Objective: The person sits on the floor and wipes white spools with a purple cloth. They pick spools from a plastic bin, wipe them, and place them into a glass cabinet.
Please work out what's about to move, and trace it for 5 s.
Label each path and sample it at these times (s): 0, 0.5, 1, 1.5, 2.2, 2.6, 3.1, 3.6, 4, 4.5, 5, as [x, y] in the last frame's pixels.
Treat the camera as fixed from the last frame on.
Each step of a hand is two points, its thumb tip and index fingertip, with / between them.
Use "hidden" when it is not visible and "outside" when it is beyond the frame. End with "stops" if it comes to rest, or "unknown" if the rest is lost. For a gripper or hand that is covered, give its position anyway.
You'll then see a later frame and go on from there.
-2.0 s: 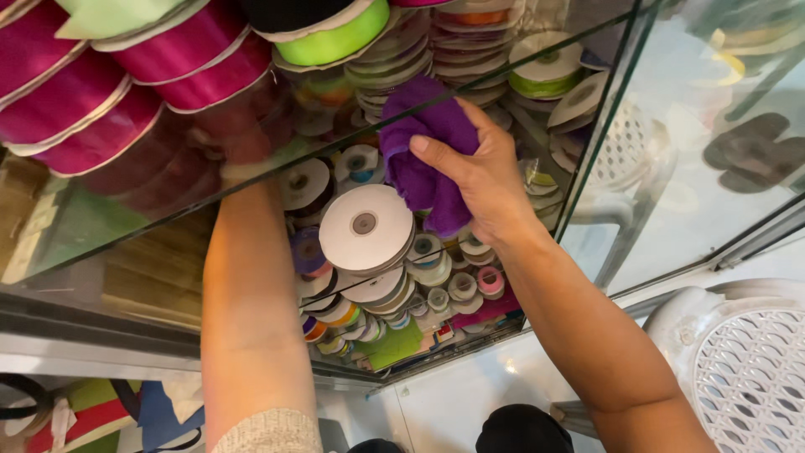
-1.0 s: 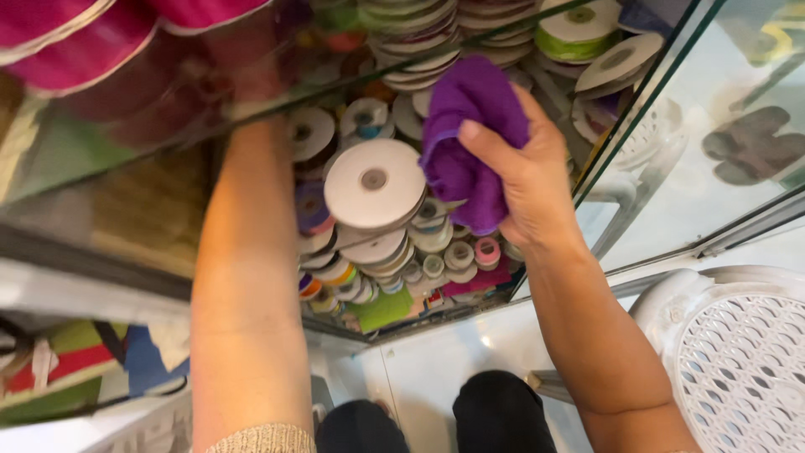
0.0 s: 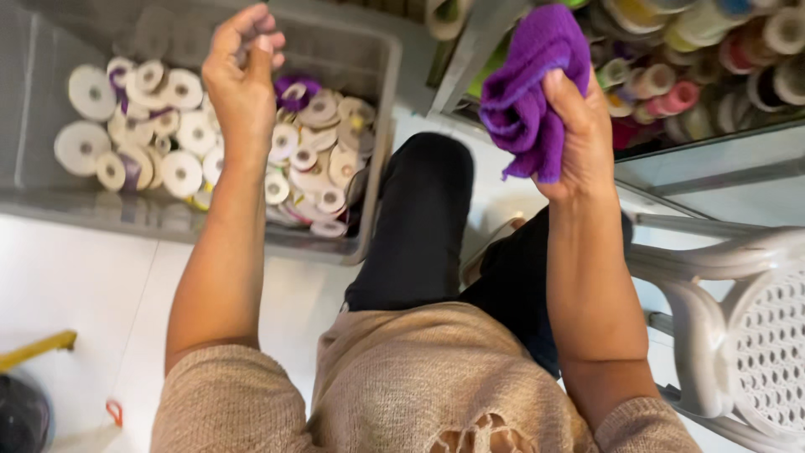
purple cloth: [533, 91] [389, 102] [395, 103] [385, 114] [446, 133] [510, 136] [573, 199] [590, 194] [610, 204] [608, 187] [619, 204]
small magenta ribbon spool: hidden hidden hidden [301, 157] [389, 117] [455, 143] [507, 142] [534, 149] [558, 156] [561, 159] [565, 163]
left hand: [266, 49]/[264, 18] [289, 155]/[290, 132] [306, 168]/[301, 146] [307, 158]/[295, 138] [378, 141]/[373, 88] [463, 170]/[462, 97] [495, 176]/[516, 116] [507, 186]/[537, 132] [537, 184]/[561, 123] [528, 196]/[555, 148] [543, 184]/[567, 127]
right hand: [548, 85]/[546, 55] [394, 82]/[388, 80] [406, 89]/[394, 91] [387, 113]/[394, 91] [426, 144]/[456, 89] [488, 153]/[530, 99] [557, 212]/[579, 156] [566, 213]/[603, 160] [589, 220]/[619, 169] [579, 208]/[627, 160] [594, 223]/[630, 176]

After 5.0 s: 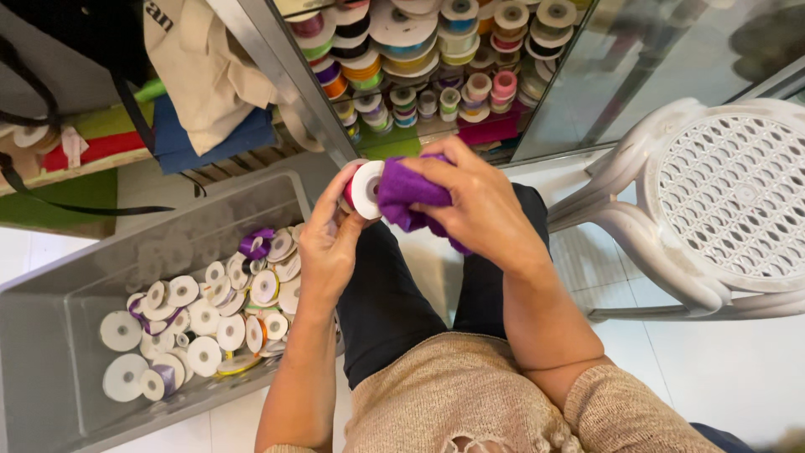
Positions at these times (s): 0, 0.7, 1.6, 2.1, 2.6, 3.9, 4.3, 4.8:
purple cloth: [413, 194] [401, 202] [407, 186] [414, 177] [436, 171] [401, 69] [383, 31] [390, 40]
small magenta ribbon spool: [367, 190] [368, 189] [368, 183] [381, 180] [394, 168] outside outside hidden
left hand: [363, 211]/[351, 170] [366, 211]/[359, 173] [367, 207]/[360, 170] [372, 197]/[374, 170] [384, 184]/[384, 154] outside outside outside
right hand: [413, 215]/[398, 175] [406, 219]/[385, 182] [405, 204]/[395, 161] [412, 195]/[405, 154] [428, 192]/[423, 146] [388, 84]/[391, 31] [383, 17]/outside [395, 24]/[387, 3]

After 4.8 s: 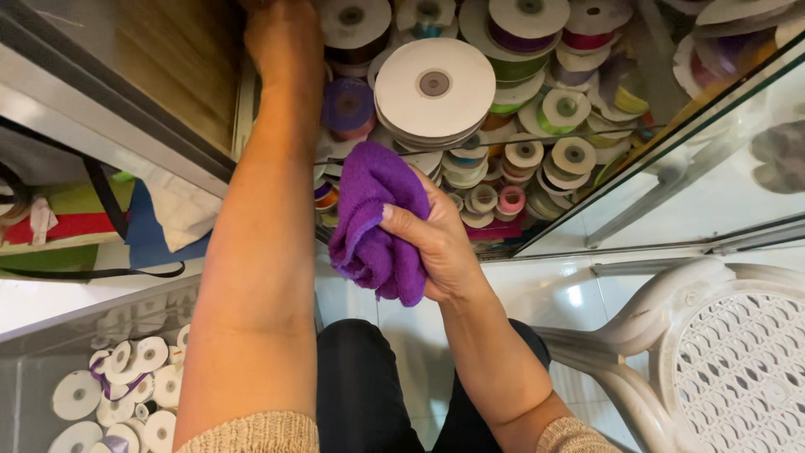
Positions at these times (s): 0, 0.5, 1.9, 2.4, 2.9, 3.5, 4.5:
purple cloth: [377, 223] [382, 221] [322, 322] [246, 343] [251, 340] [251, 341] [289, 363]
large white Japan Quality spool: hidden hidden [267, 346] [267, 346] [267, 346] [258, 354] [289, 334]
left hand: [289, 11]/[289, 2] [288, 6]/[303, 4] [209, 347]/[198, 332] [251, 389]/[242, 381] [263, 357]/[254, 364] [250, 367]/[242, 365] [269, 418]/[240, 364]
right hand: [382, 218]/[379, 172] [386, 219]/[384, 173] [315, 327]/[330, 282] [237, 339]/[248, 315] [241, 338]/[255, 316] [241, 340]/[255, 311] [284, 361]/[269, 338]

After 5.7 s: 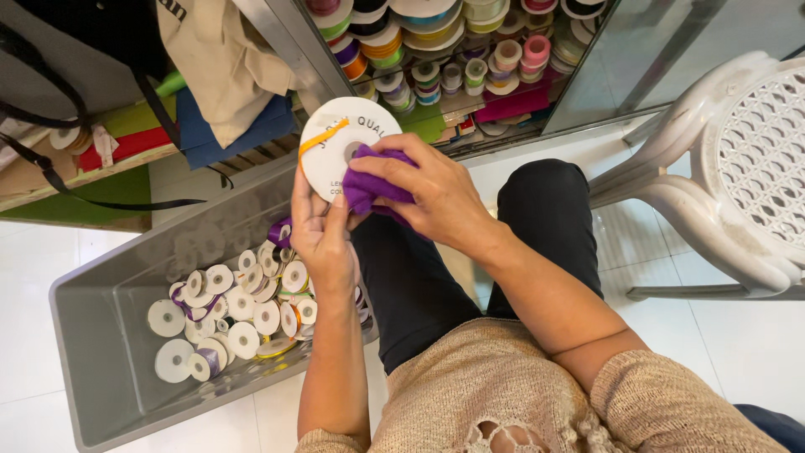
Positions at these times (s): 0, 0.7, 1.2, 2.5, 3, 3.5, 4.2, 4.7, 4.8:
purple cloth: [376, 182] [387, 177] [434, 165] [391, 176] [395, 187] [395, 222] [438, 128] [401, 144] [414, 146]
large white Japan Quality spool: [351, 151] [361, 154] [361, 151] [401, 136] [409, 149] [411, 176] [404, 147] [393, 114] [386, 114]
left hand: [340, 201]/[302, 169] [353, 205]/[314, 171] [345, 199]/[292, 166] [354, 194]/[347, 161] [365, 189]/[378, 170] [369, 191]/[381, 192] [376, 191]/[363, 170] [372, 162]/[353, 142] [363, 163]/[342, 143]
right hand: [377, 203]/[357, 170] [385, 195]/[370, 153] [414, 158]/[418, 110] [378, 189]/[374, 147] [381, 195]/[374, 146] [387, 235]/[362, 199] [427, 142]/[427, 89] [403, 165]/[392, 120] [414, 168]/[402, 126]

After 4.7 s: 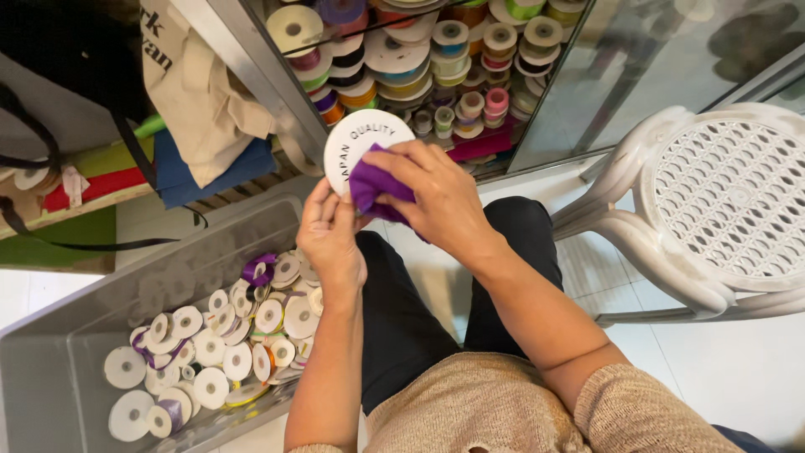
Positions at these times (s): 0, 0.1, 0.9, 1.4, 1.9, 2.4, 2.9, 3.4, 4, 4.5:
purple cloth: [379, 185] [391, 187] [372, 204] [426, 151] [381, 193] [432, 145] [414, 142] outside outside [484, 5]
large white Japan Quality spool: [370, 156] [364, 156] [377, 168] [391, 177] [377, 154] [404, 174] [408, 95] outside outside hidden
left hand: [351, 201]/[333, 182] [343, 202]/[322, 183] [354, 213]/[335, 190] [364, 216]/[344, 192] [353, 199]/[334, 176] [375, 212]/[355, 187] [378, 144]/[358, 118] outside outside outside
right hand: [381, 204]/[370, 164] [391, 207]/[379, 169] [374, 223]/[362, 186] [418, 168]/[418, 124] [383, 211]/[371, 174] [426, 160]/[428, 113] [414, 162]/[408, 114] outside outside outside

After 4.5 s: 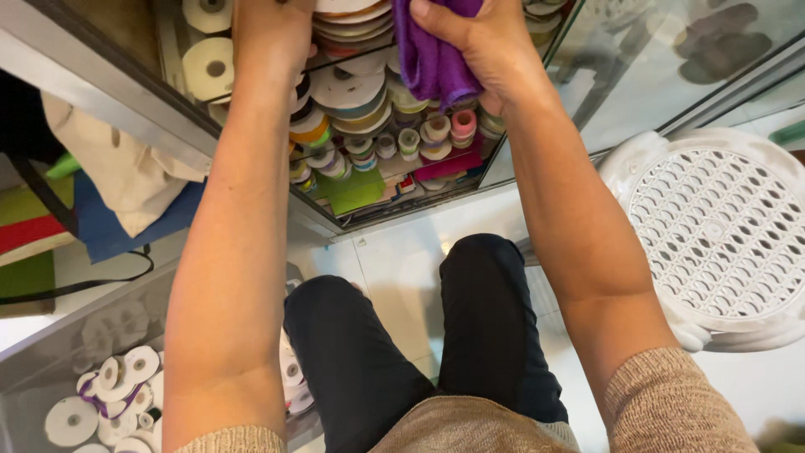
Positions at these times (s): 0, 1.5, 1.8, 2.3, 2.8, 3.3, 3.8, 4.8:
purple cloth: [434, 48] outside outside outside outside [365, 37] [261, 285] [250, 309]
stack of large white spools: [352, 18] outside outside outside outside hidden hidden hidden
left hand: outside outside outside outside outside [298, 95]/[303, 47] [182, 325]/[180, 319] [249, 359]/[235, 376]
right hand: [414, 15]/outside outside outside outside outside [351, 44]/outside [247, 285]/[247, 254] [243, 314]/[240, 287]

